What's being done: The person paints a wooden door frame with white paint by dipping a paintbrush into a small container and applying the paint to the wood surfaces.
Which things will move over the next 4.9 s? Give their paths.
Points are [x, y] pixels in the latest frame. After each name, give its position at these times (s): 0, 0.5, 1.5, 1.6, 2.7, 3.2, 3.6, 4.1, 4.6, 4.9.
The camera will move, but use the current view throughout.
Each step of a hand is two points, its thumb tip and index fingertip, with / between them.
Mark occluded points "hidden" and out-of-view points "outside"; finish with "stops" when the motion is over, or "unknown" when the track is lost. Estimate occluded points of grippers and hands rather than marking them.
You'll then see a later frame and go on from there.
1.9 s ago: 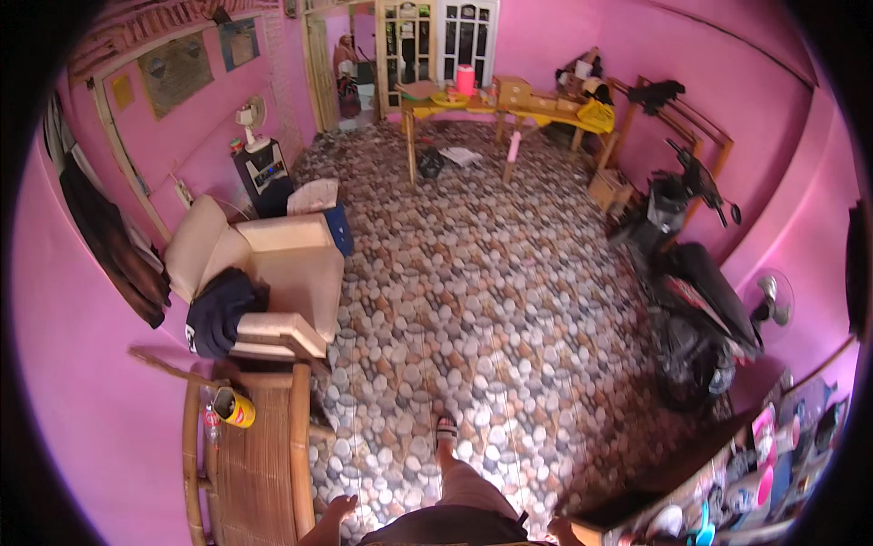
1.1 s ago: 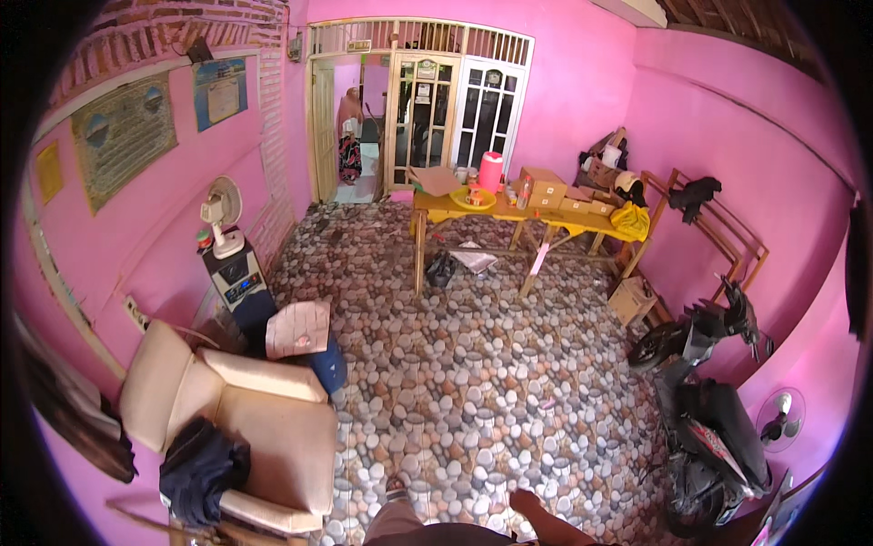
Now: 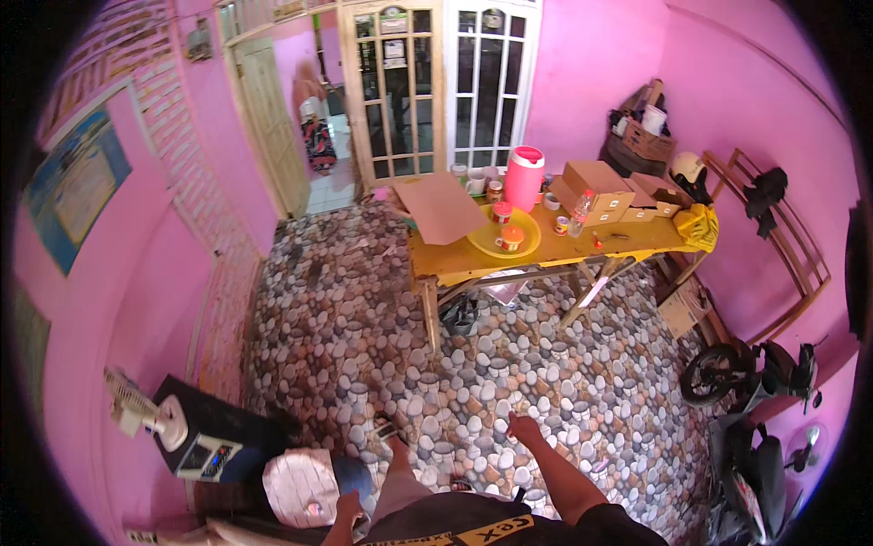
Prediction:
left hand: [364, 491]/[360, 497] [323, 381]/[315, 385] [288, 271]/[286, 275] [290, 268]/[289, 272] [359, 185]/[358, 186] [380, 172]/[378, 173] [410, 161]/[408, 163] [408, 166]/[407, 167] [417, 170]/[415, 172] [417, 171]/[417, 173]
right hand: [508, 421]/[510, 430] [468, 378]/[472, 381] [359, 204]/[363, 209] [362, 203]/[366, 208] [413, 181]/[414, 184] [429, 166]/[429, 170] [431, 146]/[432, 150] [423, 153]/[423, 157] [390, 165]/[390, 168] [381, 172]/[381, 176]

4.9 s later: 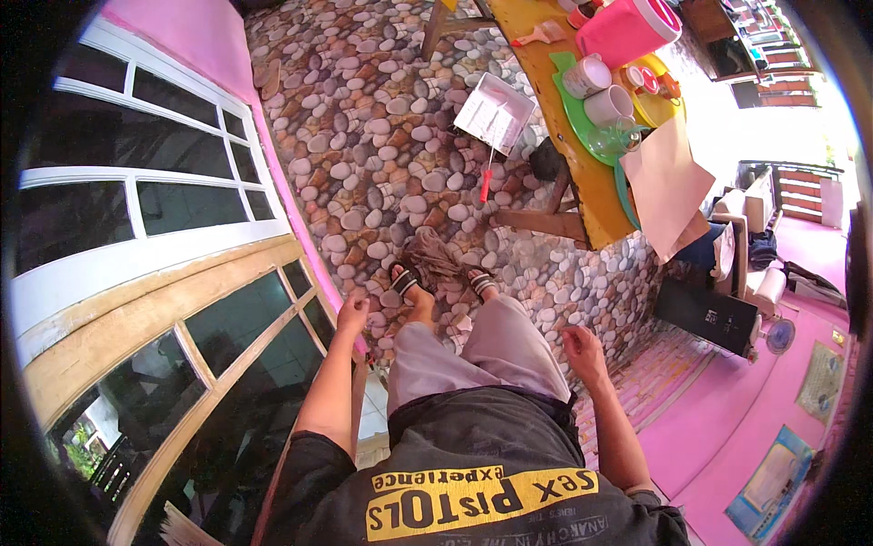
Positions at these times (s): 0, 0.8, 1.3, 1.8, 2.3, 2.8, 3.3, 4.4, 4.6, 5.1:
brown cloth rag: [434, 255] [434, 255] [434, 255] [434, 255] [434, 255] [434, 255] [431, 246] [470, 270] [467, 271] [462, 232]
small paintbrush with pale pink-white handle: [470, 283] [470, 283] [470, 283] [464, 327] [468, 188] [480, 160] [478, 212] hidden hidden hidden
left hand: [367, 300]/[362, 299] [435, 385]/[427, 387] [441, 399]/[435, 398] [401, 370]/[400, 369] [400, 350]/[396, 351] [406, 386]/[404, 389] [443, 330]/[438, 326] [456, 337]/[445, 329] [456, 339]/[444, 331] [457, 345]/[445, 336]
right hand: [565, 335]/[565, 333] [580, 331]/[581, 329] [491, 341]/[495, 336] [472, 341]/[475, 338] [465, 203]/[470, 206] [482, 153]/[490, 149] [457, 278]/[445, 273] [475, 306]/[461, 300] [488, 296]/[473, 295] [472, 266]/[466, 254]

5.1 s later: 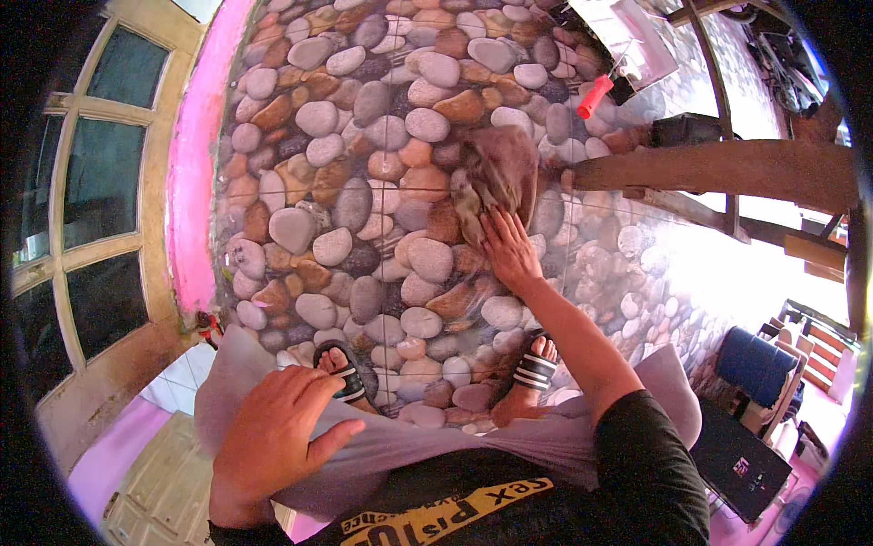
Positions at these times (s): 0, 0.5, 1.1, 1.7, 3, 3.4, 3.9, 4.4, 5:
brown cloth rag: [494, 177] [470, 213] [484, 196] [491, 218] [503, 176] [516, 193] [516, 193] [516, 193] hidden
left hand: [360, 429]/[337, 382] [361, 432]/[338, 384] [346, 430]/[319, 384] [354, 440]/[331, 392] [336, 373]/[312, 357] [336, 367]/[314, 355] unknown
right hand: [484, 248]/[483, 220] [470, 293]/[463, 265] [424, 281]/[440, 243] [461, 317]/[480, 277] [479, 267]/[483, 234] [505, 296]/[513, 282] [730, 419]/[719, 404] unknown

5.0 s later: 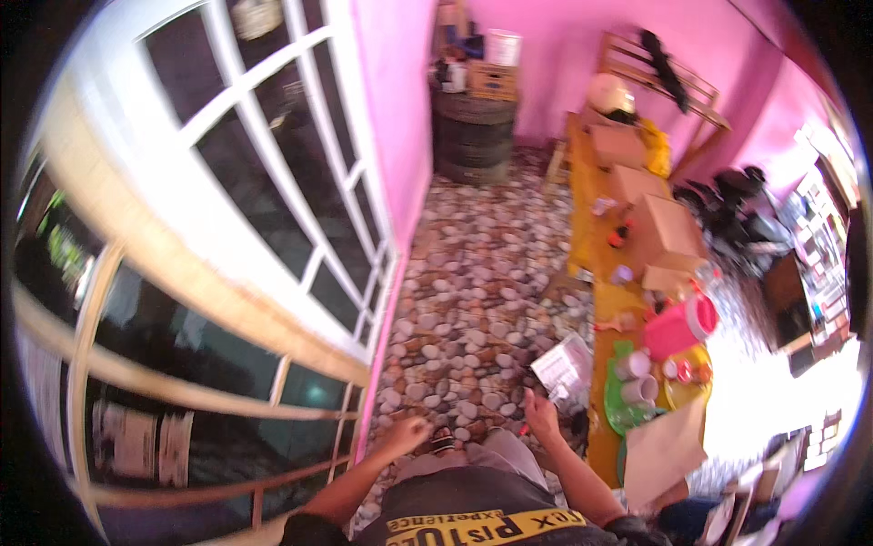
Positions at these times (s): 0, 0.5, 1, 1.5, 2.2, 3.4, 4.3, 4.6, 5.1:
wooden paintbrush with red-tipped handle: [600, 207] [600, 207] [600, 207] [600, 207] [607, 209] [615, 291] [366, 294] [370, 245] [384, 195]
small can of white paint: [599, 210] [599, 210] [599, 210] [599, 210] [600, 211] [612, 234] [471, 351] [442, 328] [442, 261]
left hand: [432, 430]/[420, 429] [402, 401]/[394, 402] [468, 265]/[459, 263] [569, 226]/[569, 212] [589, 236]/[596, 217] [591, 252]/[614, 247] [470, 353]/[472, 388] [443, 328]/[424, 359] [440, 271]/[421, 288]
right hand: [524, 395]/[529, 405] [555, 288]/[553, 291] [586, 234]/[584, 241] [597, 247]/[597, 255] [596, 230]/[595, 234] [584, 334]/[585, 328] [352, 290]/[358, 297] [357, 225]/[359, 240] [377, 177]/[378, 191]

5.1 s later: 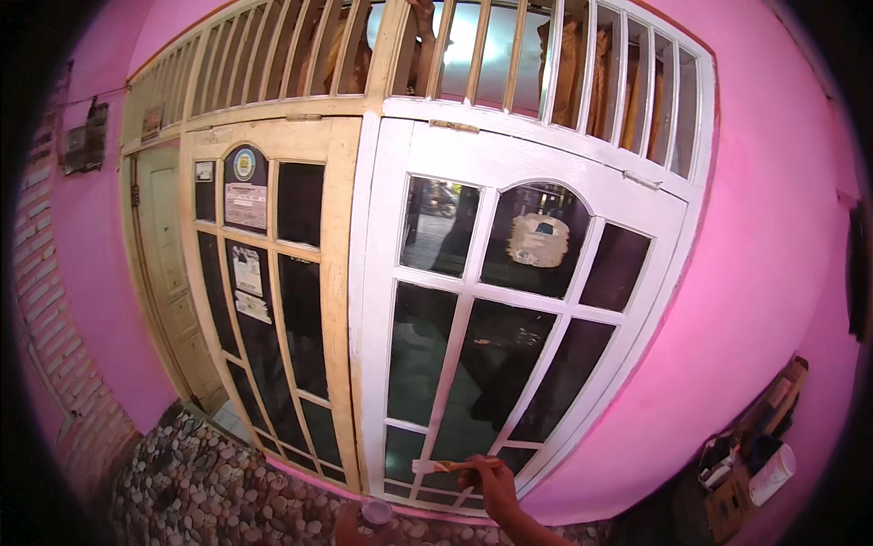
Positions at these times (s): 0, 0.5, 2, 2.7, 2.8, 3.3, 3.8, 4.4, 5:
wooden paintbrush with red-tipped handle: [450, 465] [486, 458] [432, 468] [374, 469] [379, 466] [399, 466] [401, 473] [382, 440] [358, 406]
small can of white paint: [375, 516] [415, 511] [379, 500] [346, 498] [347, 497] [359, 492] [363, 497] [343, 475] [313, 441]
left hand: [389, 525]/[365, 504] [430, 520]/[401, 501] [394, 511]/[362, 488] [360, 512]/[328, 487] [360, 511]/[330, 487] [373, 507]/[349, 482] [376, 512]/[350, 488] [353, 486]/[325, 460] [323, 453]/[304, 428]
right hand: [480, 457]/[470, 463] [511, 451]/[502, 453] [448, 449]/[446, 452] [380, 455]/[385, 456] [386, 455]/[391, 457] [407, 454]/[411, 455] [413, 460]/[417, 463] [397, 428]/[397, 431] [378, 396]/[377, 400]

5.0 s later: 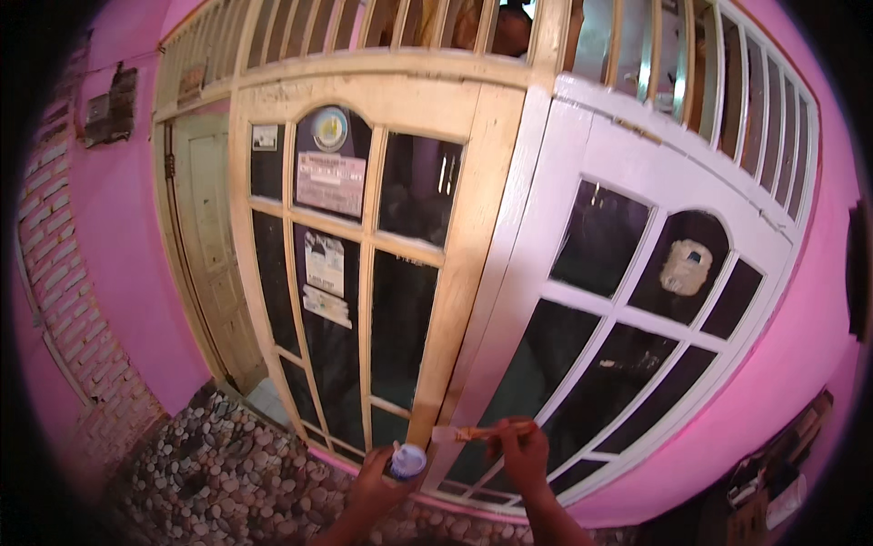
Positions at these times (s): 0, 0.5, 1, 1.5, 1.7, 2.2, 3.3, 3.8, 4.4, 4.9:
wooden paintbrush with red-tipped handle: [477, 433] [460, 424] [424, 424] [422, 426] [423, 428] [462, 426] [495, 362] [494, 359] [508, 315] [511, 312]
small can of white paint: [405, 463] [405, 441] [406, 446] [407, 448] [409, 449] [412, 443] [390, 457] [380, 463] stops
left hand: [421, 478]/[396, 450] [410, 461]/[395, 425] [412, 464]/[398, 430] [413, 466]/[398, 430] [414, 467]/[398, 430] [419, 462]/[403, 423] [399, 474]/[380, 441] [391, 481]/[370, 447] stops
right hand: [503, 422]/[497, 425] [481, 410]/[476, 417] [425, 412]/[433, 418] [420, 418]/[429, 420] [420, 423]/[430, 423] [487, 410]/[482, 416] [496, 372]/[498, 364] [497, 370]/[497, 364] [510, 325]/[511, 319] [514, 315]/[516, 312]

